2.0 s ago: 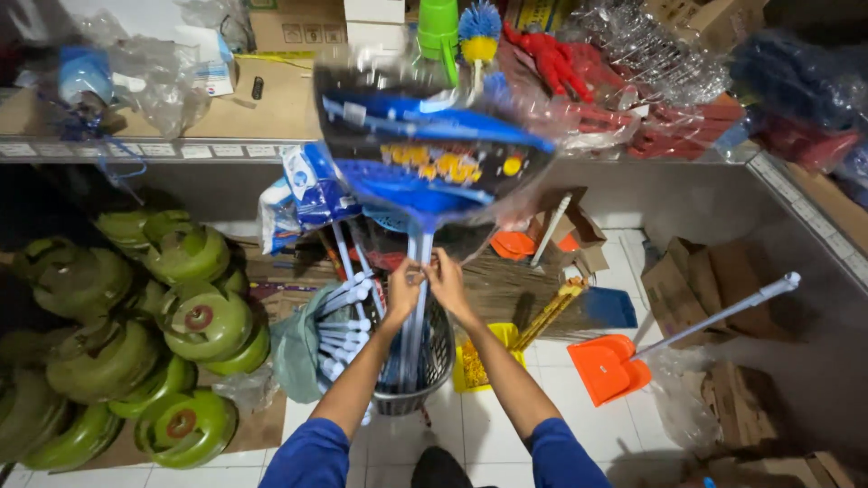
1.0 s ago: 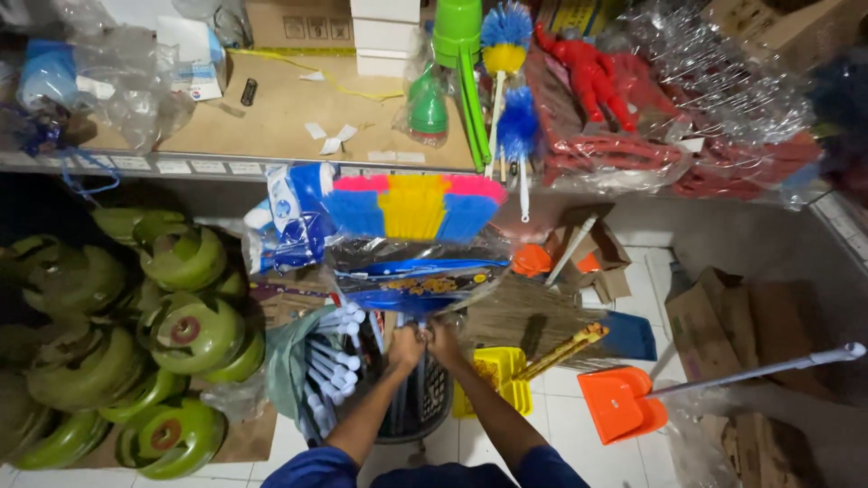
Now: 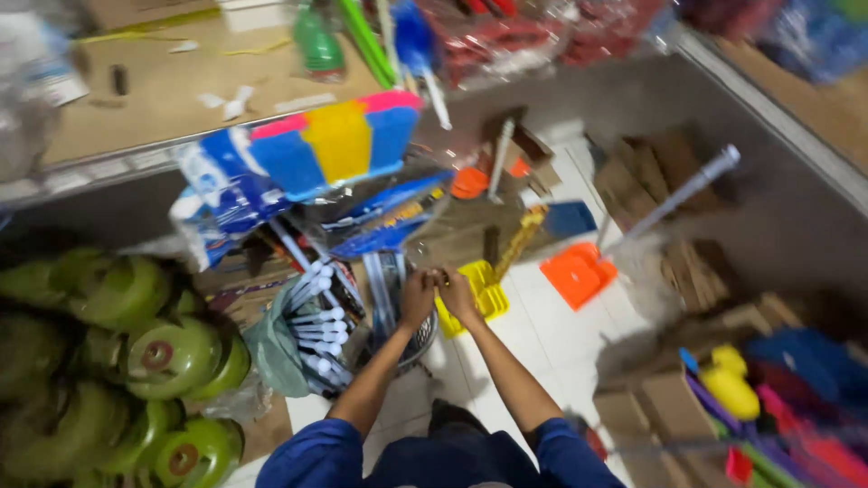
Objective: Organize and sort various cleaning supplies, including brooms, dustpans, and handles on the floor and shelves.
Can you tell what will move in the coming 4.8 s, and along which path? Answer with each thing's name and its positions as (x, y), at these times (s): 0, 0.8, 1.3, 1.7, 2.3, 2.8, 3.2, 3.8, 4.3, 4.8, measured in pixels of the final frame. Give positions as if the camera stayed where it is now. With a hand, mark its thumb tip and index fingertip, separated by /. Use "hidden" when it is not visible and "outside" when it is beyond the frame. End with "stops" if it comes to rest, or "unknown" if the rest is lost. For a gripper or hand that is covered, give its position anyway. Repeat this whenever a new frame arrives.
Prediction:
red broom with black bristles and blue patterned handle: (651, 446) (651, 446) (651, 446) (651, 446) (651, 446) outside outside outside outside outside
left hand: (432, 271)/(434, 273) (754, 471)/(753, 471) outside outside outside outside outside outside outside outside
right hand: (434, 271)/(435, 270) (751, 477)/(749, 471) outside outside outside outside outside outside outside (823, 482)/(825, 472)

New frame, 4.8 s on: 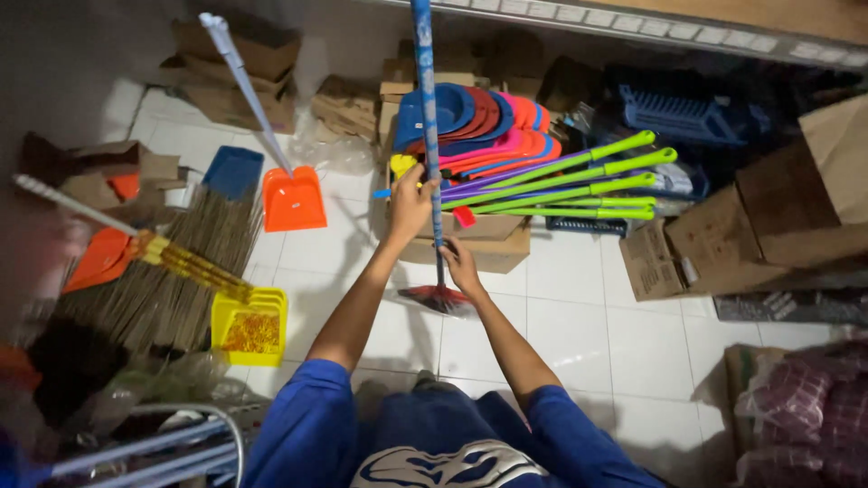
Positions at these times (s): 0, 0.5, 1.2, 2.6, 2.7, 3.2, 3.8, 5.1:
red broom with black bristles and blue patterned handle: (437, 217) (417, 230) (421, 236) (220, 194) (160, 224) outside outside outside
left hand: (437, 178)/(429, 174) (406, 234)/(402, 232) (388, 257)/(393, 246) (216, 350)/(199, 343) (168, 386)/(151, 383) outside outside outside
right hand: (440, 247)/(438, 237) (413, 250)/(411, 240) (416, 259)/(416, 247) (200, 344)/(204, 339) (149, 383)/(154, 376) outside outside outside

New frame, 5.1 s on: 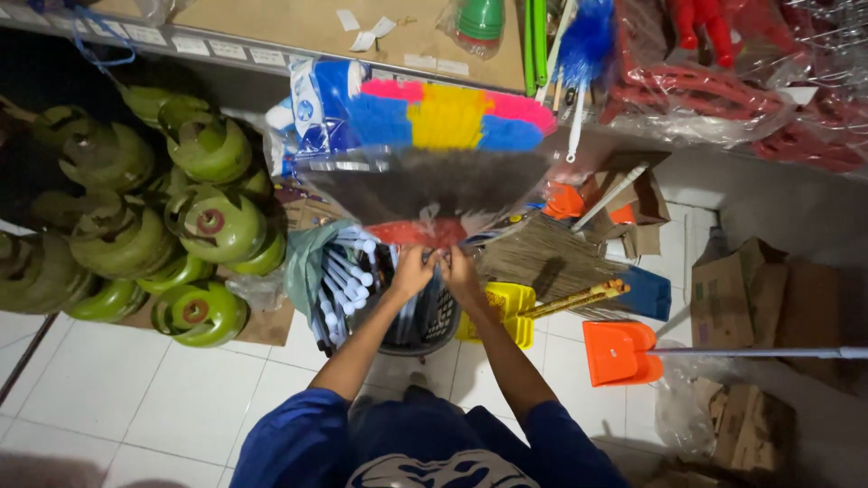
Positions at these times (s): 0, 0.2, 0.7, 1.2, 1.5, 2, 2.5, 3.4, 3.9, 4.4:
red broom with black bristles and blue patterned handle: (426, 236) (427, 254) (436, 247) (432, 242) (455, 222) (455, 222) (455, 222) (455, 222) (455, 222) hidden
left hand: (438, 252)/(434, 252) (441, 266)/(435, 258) (443, 271)/(440, 260) (440, 271)/(440, 267) (457, 276)/(461, 274) (491, 321)/(494, 322) (577, 481)/(581, 481) outside outside outside
right hand: (439, 255)/(445, 252) (437, 270)/(442, 261) (443, 263)/(443, 262) (445, 267)/(451, 260) (465, 275)/(469, 268) (504, 333)/(506, 328) outside outside outside outside

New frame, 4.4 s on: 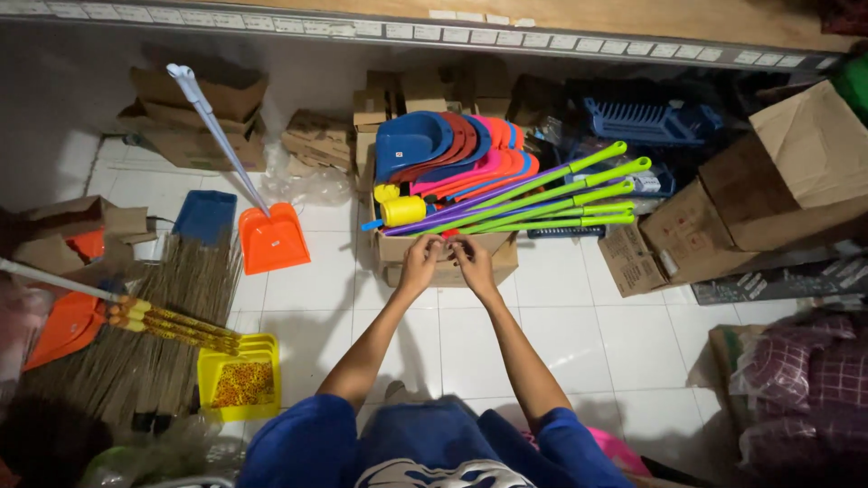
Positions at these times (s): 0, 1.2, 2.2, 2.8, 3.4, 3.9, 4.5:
lime green handle: (545, 198) (545, 198) (563, 166) (574, 126) (574, 79) (589, 68) (579, 66)
left hand: (438, 242)/(440, 239) (441, 158)/(443, 159) (445, 158)/(447, 157) (448, 152)/(449, 143) (436, 115)/(435, 100) (445, 145)/(449, 133) (448, 180)/(451, 154)
right hand: (453, 244)/(449, 239) (462, 173)/(459, 166) (499, 164)/(486, 149) (502, 134)/(500, 116) (500, 101)/(501, 90) (503, 121)/(500, 112) (501, 146)/(498, 136)

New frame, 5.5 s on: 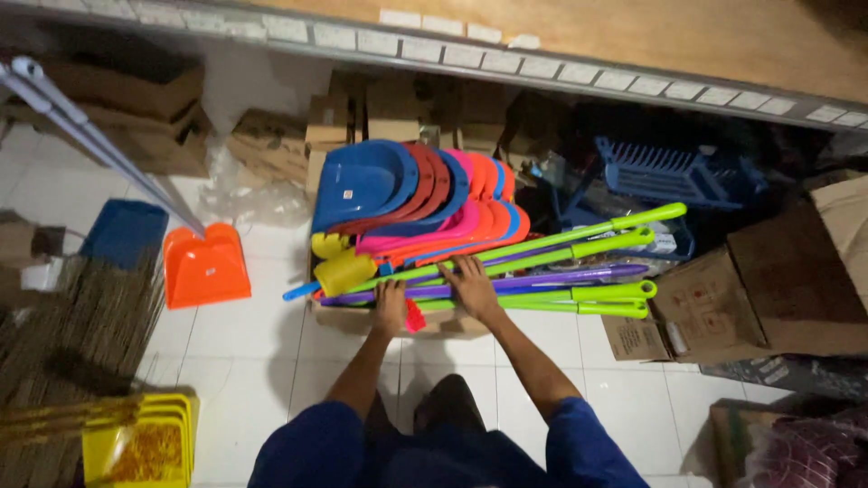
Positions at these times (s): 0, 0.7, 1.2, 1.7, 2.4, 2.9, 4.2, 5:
purple handle: (495, 285) (547, 276) (540, 243) (511, 228) (537, 151) (547, 135) (547, 189) (568, 196)
blue dustpan with white sticker: (364, 183) (364, 183) (364, 183) (364, 183) (364, 183) (362, 150) (244, 143) (290, 192)
left hand: (400, 293)/(403, 283) (423, 304)/(429, 283) (408, 269)/(414, 245) (383, 244)/(388, 227) (381, 200)/(378, 183) (373, 192)/(379, 179) (264, 189)/(272, 176) (299, 231)/(314, 216)
right hand: (457, 284)/(439, 262) (486, 290)/(476, 278) (455, 263)/(458, 245) (434, 239)/(445, 222) (470, 164)/(484, 155) (479, 156)/(493, 148) (475, 195)/(489, 182) (444, 232)/(445, 209)

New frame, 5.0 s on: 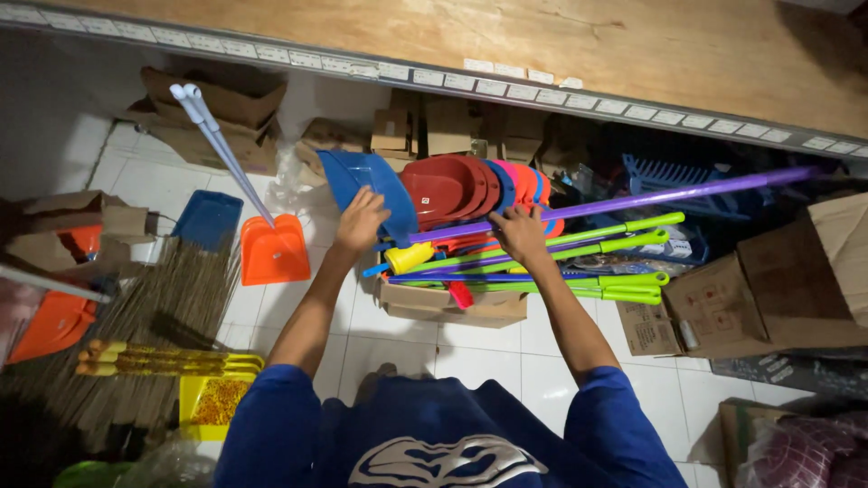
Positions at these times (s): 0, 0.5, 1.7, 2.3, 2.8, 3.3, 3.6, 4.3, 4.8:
purple handle: (597, 207) (577, 209) (568, 227) (585, 240) (589, 245) (593, 219) (588, 240) (588, 233) (576, 226)
left hand: (373, 224)/(385, 213) (389, 229)/(396, 221) (388, 221)/(391, 219) (392, 222)/(401, 217) (398, 224)/(408, 218) (397, 221)/(404, 215) (400, 228)/(409, 224) (393, 215)/(400, 215) (395, 208)/(402, 208)
right hand: (489, 234)/(491, 214) (466, 246)/(471, 225) (457, 256)/(463, 240) (457, 261)/(467, 240) (458, 256)/(469, 250) (457, 255)/(469, 243) (453, 255)/(469, 257) (450, 263)/(464, 248) (448, 253)/(462, 240)

